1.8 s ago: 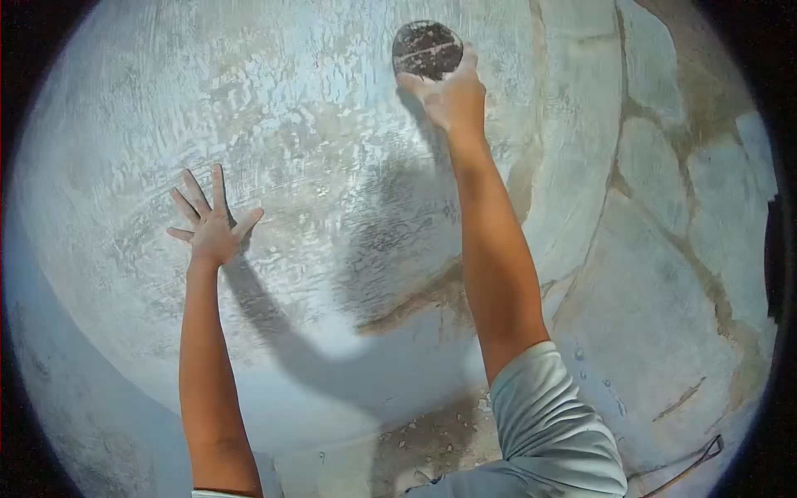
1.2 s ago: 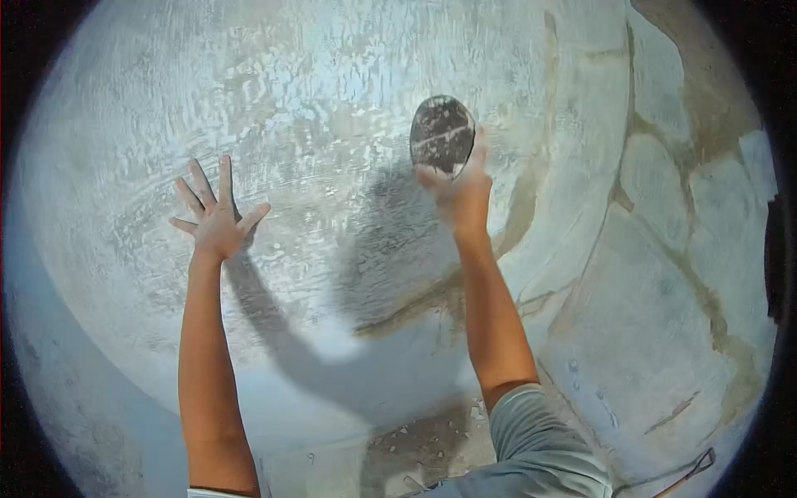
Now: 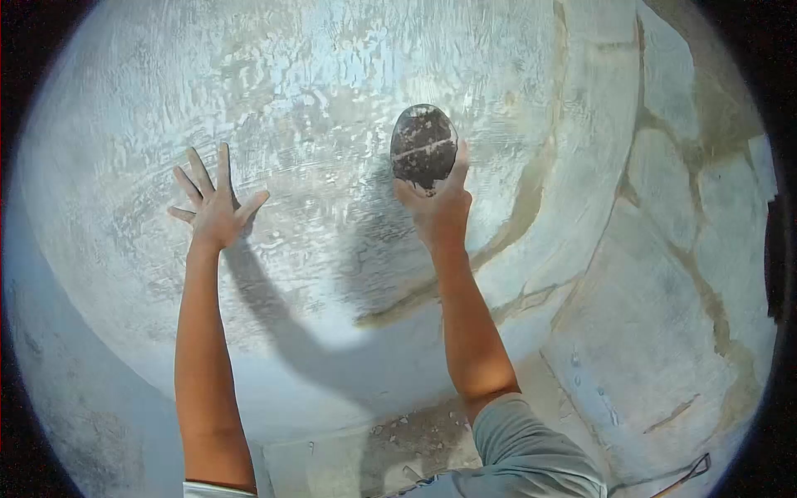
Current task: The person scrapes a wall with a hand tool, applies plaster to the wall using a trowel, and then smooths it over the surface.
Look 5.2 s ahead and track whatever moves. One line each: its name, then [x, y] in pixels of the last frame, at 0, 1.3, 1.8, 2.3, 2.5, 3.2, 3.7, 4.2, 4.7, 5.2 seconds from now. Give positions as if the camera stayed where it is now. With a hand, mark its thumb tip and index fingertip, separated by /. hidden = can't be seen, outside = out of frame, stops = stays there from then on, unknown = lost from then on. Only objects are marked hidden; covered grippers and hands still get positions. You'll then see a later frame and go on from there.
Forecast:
oval sanding paddle with handle: [425, 153] [418, 134] [423, 90] [421, 100] [419, 99] [411, 128] [407, 71] [412, 119] [409, 107] [405, 76]
right hand: [399, 171]/[464, 129] [398, 160]/[450, 124] [401, 116]/[468, 83] [399, 128]/[462, 89] [395, 128]/[464, 88] [388, 152]/[454, 115] [383, 100]/[457, 72] [387, 149]/[455, 108] [387, 136]/[459, 100] [383, 113]/[450, 82]

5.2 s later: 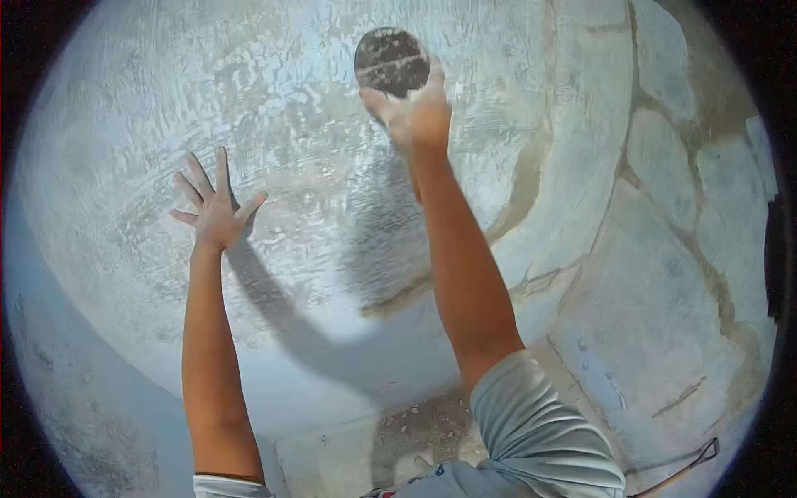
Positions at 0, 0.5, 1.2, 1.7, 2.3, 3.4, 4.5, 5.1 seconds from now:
oval sanding paddle with handle: [392, 68] hidden hidden [381, 114] [365, 125] [366, 128] [346, 114] [337, 80]
left hand: [265, 197]/[220, 153] [269, 211]/[219, 171] [349, 398]/[349, 390] [246, 303]/[230, 288] [268, 293]/[222, 281] [268, 291]/[222, 281] [266, 288]/[226, 274] [169, 100]/[155, 77]
right hand: [373, 105]/[438, 72] [492, 468]/[489, 456] [479, 433]/[475, 424] [403, 191]/[378, 138] [391, 166]/[357, 126] [391, 159]/[361, 120] [377, 141]/[343, 103] [368, 123]/[329, 84]

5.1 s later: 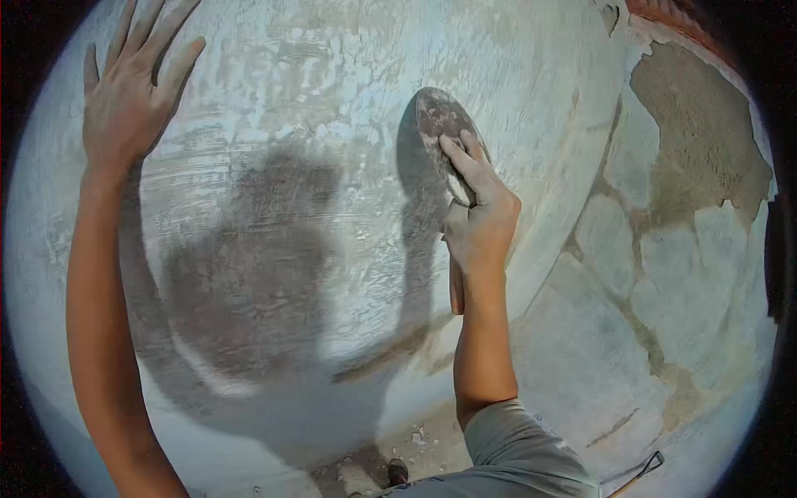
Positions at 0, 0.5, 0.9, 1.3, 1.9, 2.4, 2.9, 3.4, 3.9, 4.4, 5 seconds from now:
oval sanding paddle with handle: [451, 144] [441, 174] [439, 167] [441, 131] [421, 152] [402, 177] [389, 175] [390, 138] [384, 144] [412, 419] [455, 422]
left hand: [196, 49]/outside [177, 53]/[175, 2] [176, 50]/outside [187, 43]/outside [189, 51]/outside [189, 52]/outside [180, 49]/outside [211, 123]/[222, 64] [180, 88]/[180, 27] [261, 89]/[271, 30] [501, 161]/[517, 132]
right hand: [461, 205]/[451, 149] [454, 221]/[443, 170] [453, 214]/[439, 161] [460, 177]/[442, 119] [434, 214]/[418, 160] [409, 214]/[398, 168] [384, 219]/[383, 175] [398, 200]/[386, 150] [400, 199]/[380, 148] [421, 433]/[421, 419] [461, 436]/[466, 423]

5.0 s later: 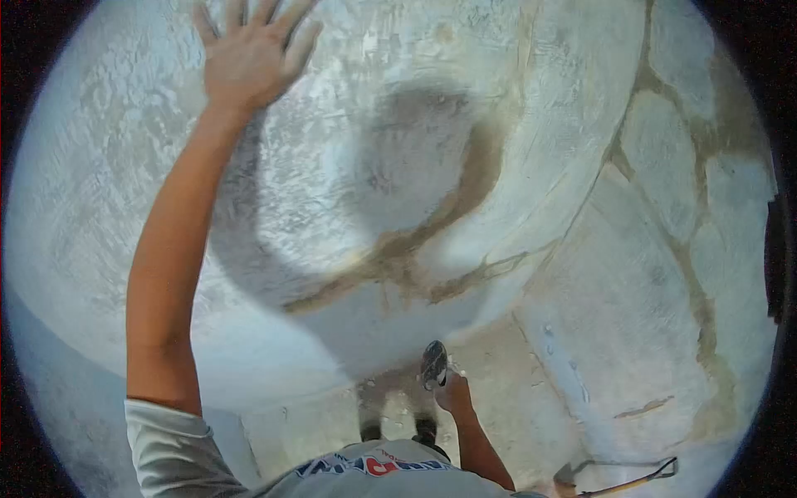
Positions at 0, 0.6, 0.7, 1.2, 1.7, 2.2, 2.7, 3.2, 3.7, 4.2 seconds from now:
oval sanding paddle with handle: [433, 367] [488, 339] [485, 322] [456, 237] [461, 206] [456, 207] [455, 198] [462, 180] [453, 194] [459, 183]
left hand: [314, 30]/outside [426, 344]/[424, 333] [433, 358]/[439, 350] [451, 302]/[454, 314] [458, 261]/[466, 278] [453, 256]/[463, 274] [456, 256]/[464, 273] [458, 241]/[468, 259] [449, 245]/[458, 269] [458, 238]/[465, 265]
right hand: [438, 386]/[447, 372] [493, 350]/[494, 346] [494, 336]/[491, 332] [475, 250]/[475, 233] [475, 217]/[483, 192] [469, 210]/[471, 189] [469, 204]/[473, 180] [478, 188]/[487, 168] [471, 195]/[455, 190] [479, 186]/[460, 181]

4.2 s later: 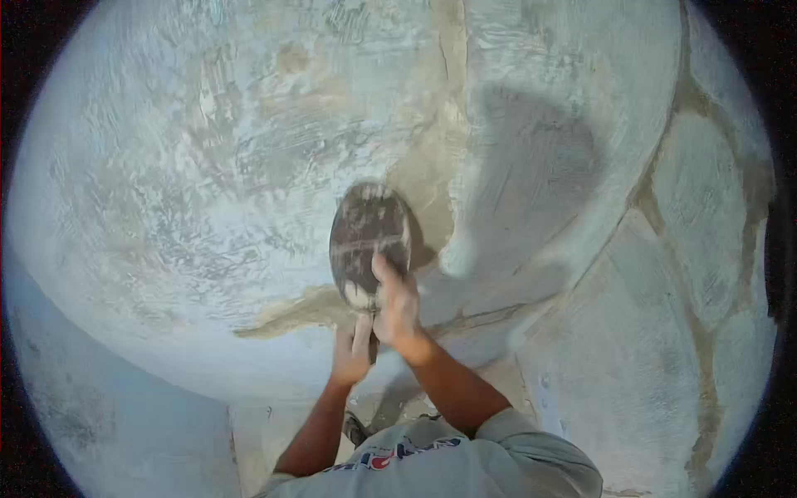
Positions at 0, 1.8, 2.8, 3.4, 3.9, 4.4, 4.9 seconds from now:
oval sanding paddle with handle: [370, 247] [383, 245] [377, 241] [377, 266] [369, 249] [379, 217] [381, 243]
left hand: [363, 313]/[372, 344] [377, 311]/[387, 333] [374, 309]/[388, 332] [378, 327]/[393, 344] [375, 318]/[391, 335] [381, 308]/[389, 318] [383, 319]/[392, 331]
right hand: [383, 257]/[369, 245] [386, 263]/[380, 250] [377, 260]/[376, 250] [380, 280]/[378, 264] [361, 282]/[359, 264] [364, 256]/[372, 242] [371, 280]/[370, 259]

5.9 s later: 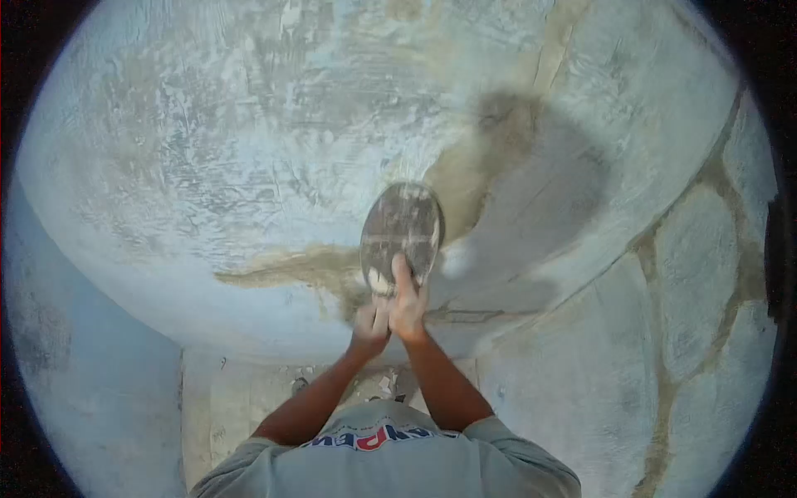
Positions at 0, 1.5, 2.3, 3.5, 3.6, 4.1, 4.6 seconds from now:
oval sanding paddle with handle: [400, 240] [405, 238] [408, 238] [402, 267] [403, 261] [402, 235] [409, 218]
left hand: [386, 316]/[385, 321] [393, 303]/[397, 320] [399, 312]/[397, 309] [389, 319]/[394, 330] [392, 317]/[393, 326] [392, 304]/[393, 308] [397, 297]/[397, 308]
right hand: [398, 264]/[392, 249] [401, 255]/[395, 254] [403, 264]/[398, 254] [401, 283]/[402, 272] [402, 278]/[406, 265] [396, 260]/[395, 252] [401, 251]/[397, 245]

